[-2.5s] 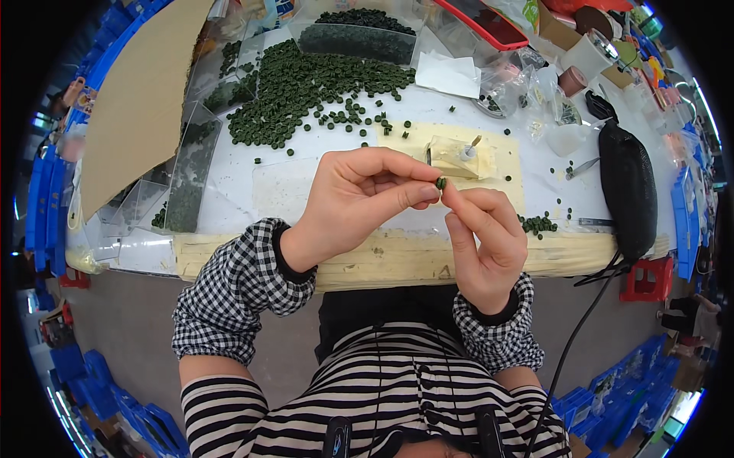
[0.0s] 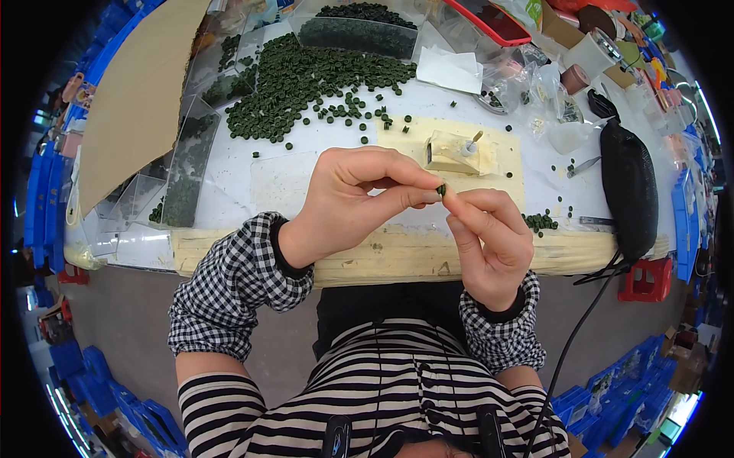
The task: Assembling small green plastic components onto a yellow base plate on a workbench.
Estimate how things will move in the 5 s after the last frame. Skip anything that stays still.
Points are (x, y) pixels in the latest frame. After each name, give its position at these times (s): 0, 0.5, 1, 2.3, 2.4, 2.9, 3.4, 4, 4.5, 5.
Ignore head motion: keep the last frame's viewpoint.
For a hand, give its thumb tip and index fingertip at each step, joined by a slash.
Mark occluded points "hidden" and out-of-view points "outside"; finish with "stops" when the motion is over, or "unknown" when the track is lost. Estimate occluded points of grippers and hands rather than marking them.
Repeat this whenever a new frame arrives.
small green plastic wheel assembly: (442, 190) (441, 177) (441, 180) (439, 177) (440, 177) (440, 176) (404, 157) (389, 153) hidden hidden
left hand: (419, 194)/(434, 183) (421, 185)/(432, 168) (424, 191)/(434, 171) (420, 186)/(432, 167) (421, 185)/(434, 166) (417, 186)/(438, 166) (395, 161)/(402, 151) (373, 221)/(364, 205) (416, 198)/(412, 193) (413, 159)/(431, 154)
right hand: (449, 217)/(445, 188) (450, 206)/(447, 177) (450, 209)/(447, 179) (450, 203)/(445, 175) (450, 203)/(445, 175) (448, 202)/(444, 174) (461, 190)/(462, 163) (457, 190)/(458, 163) (509, 161)/(511, 140) (484, 145)/(488, 138)

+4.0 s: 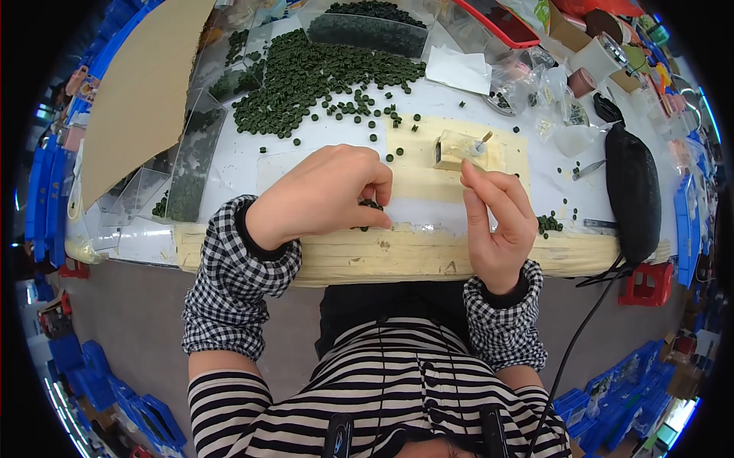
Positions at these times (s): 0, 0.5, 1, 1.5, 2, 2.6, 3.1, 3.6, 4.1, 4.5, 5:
thin glue applicator stick: (486, 137) (486, 137) (486, 139) (476, 166) (465, 167) (487, 143) (486, 136) stops
green plastic wheel disc: hidden hidden (433, 160) (438, 172) (439, 174) (435, 168) (438, 175) (436, 171) (440, 178) stops
small green plastic cap: hidden hidden hidden hidden hidden hidden hidden hidden (466, 187) (450, 179) (446, 177)
left hand: (381, 218)/(372, 203) (426, 197)/(421, 192) (423, 158)/(441, 153) (427, 164)/(444, 162) (426, 163)/(446, 168) (424, 160)/(440, 160) (429, 174)/(442, 164) (424, 168)/(438, 163) (430, 180)/(443, 169) stops
right hand: (466, 189)/(468, 163) (517, 162)/(519, 141) (493, 145)/(497, 139) (486, 153)/(484, 151) (478, 155)/(476, 153) (495, 139)/(502, 133) (546, 217)/(551, 216) (532, 216)/(537, 212) (472, 195)/(478, 190) (455, 188)/(457, 183) (448, 189)/(453, 179)

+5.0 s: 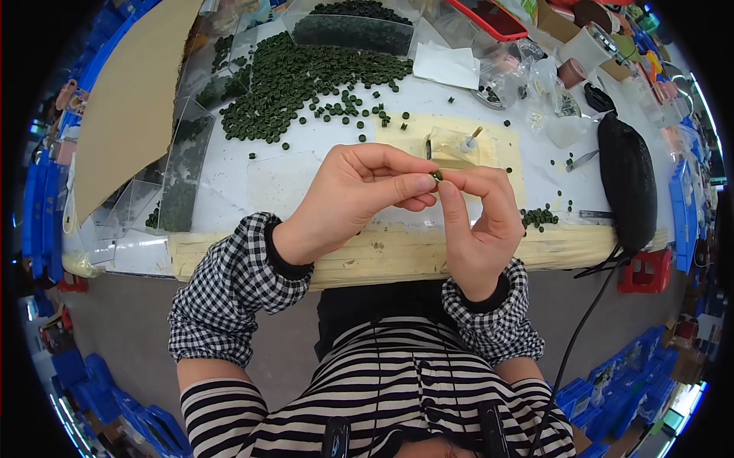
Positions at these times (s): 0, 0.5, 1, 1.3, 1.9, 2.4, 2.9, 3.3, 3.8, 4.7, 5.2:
right hand: (441, 187)/(445, 176) (439, 196)/(438, 173) (432, 206)/(434, 177) (437, 203)/(437, 178) (439, 204)/(440, 176) (438, 206)/(438, 177) (442, 205)/(441, 178) (439, 205)/(438, 179) (442, 203)/(440, 177) (438, 203)/(438, 179) (444, 201)/(442, 176)

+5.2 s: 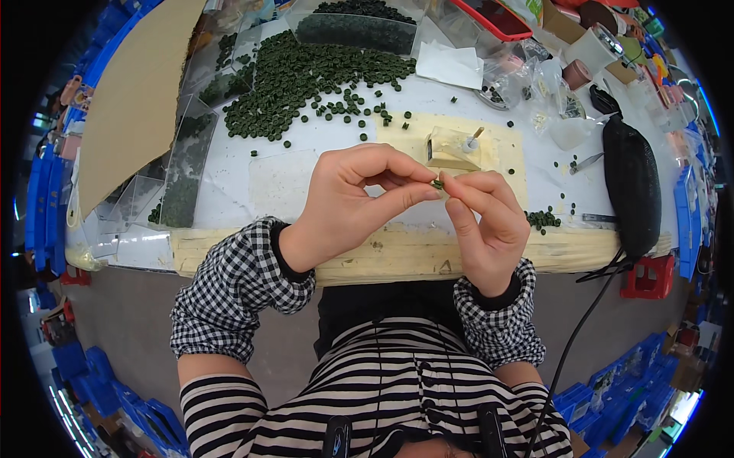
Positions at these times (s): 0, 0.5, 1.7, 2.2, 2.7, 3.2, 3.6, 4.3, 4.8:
green plastic wheel disc: (436, 184) (437, 186) (433, 176) (430, 177) (429, 176) (429, 168) (431, 171) stops
small green plastic cap: (440, 184) (442, 185) (436, 176) (434, 176) (433, 176) (432, 168) (435, 171) stops
left hand: (423, 196)/(428, 177) (425, 198)/(427, 179) (425, 187)/(425, 181) (423, 187)/(423, 182) (423, 186)/(423, 179) (417, 176)/(430, 163) (416, 181)/(431, 165) stops

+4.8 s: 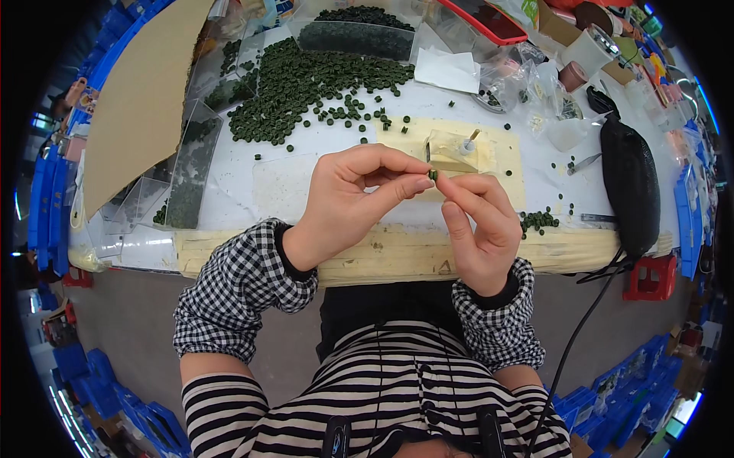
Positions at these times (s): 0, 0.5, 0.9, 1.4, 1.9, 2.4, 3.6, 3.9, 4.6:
thin glue applicator stick: (474, 134) (474, 134) (474, 134) (474, 134) (474, 134) (474, 134) (493, 137) (479, 159) (461, 165)
green plastic wheel disc: (431, 174) (433, 175) (415, 155) hidden hidden hidden hidden hidden hidden
small green plastic cap: (436, 174) (437, 175) (418, 154) hidden hidden hidden hidden hidden hidden
left hand: (416, 186)/(421, 168) (417, 185)/(421, 171) (406, 164)/(406, 153) (389, 163)/(402, 147) (397, 140)/(410, 125) (366, 194)/(365, 183) (418, 171)/(428, 167) (414, 165)/(434, 165) (415, 164)/(433, 166)
right hand: (442, 205)/(440, 175) (443, 204)/(441, 174) (440, 199)/(439, 171) (443, 198)/(441, 171) (441, 196)/(438, 171) (442, 199)/(438, 174) (503, 137)/(508, 130) (489, 155)/(490, 147) (476, 155)/(471, 152)

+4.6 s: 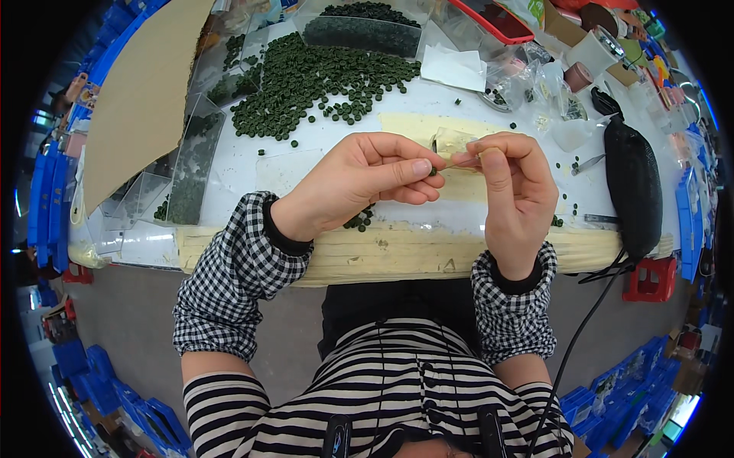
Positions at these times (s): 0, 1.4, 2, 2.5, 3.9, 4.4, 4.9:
thin glue applicator stick: (468, 161) (470, 133) stops
left hand: (422, 160)/(439, 162) (416, 163)/(429, 162) (419, 178)/(431, 171) stops
right hand: (483, 152)/(478, 149) (530, 205)/(535, 204) (455, 190)/(461, 182) (444, 187)/(443, 178) (433, 206)/(435, 179) (440, 201)/(444, 173) (438, 202)/(441, 173)

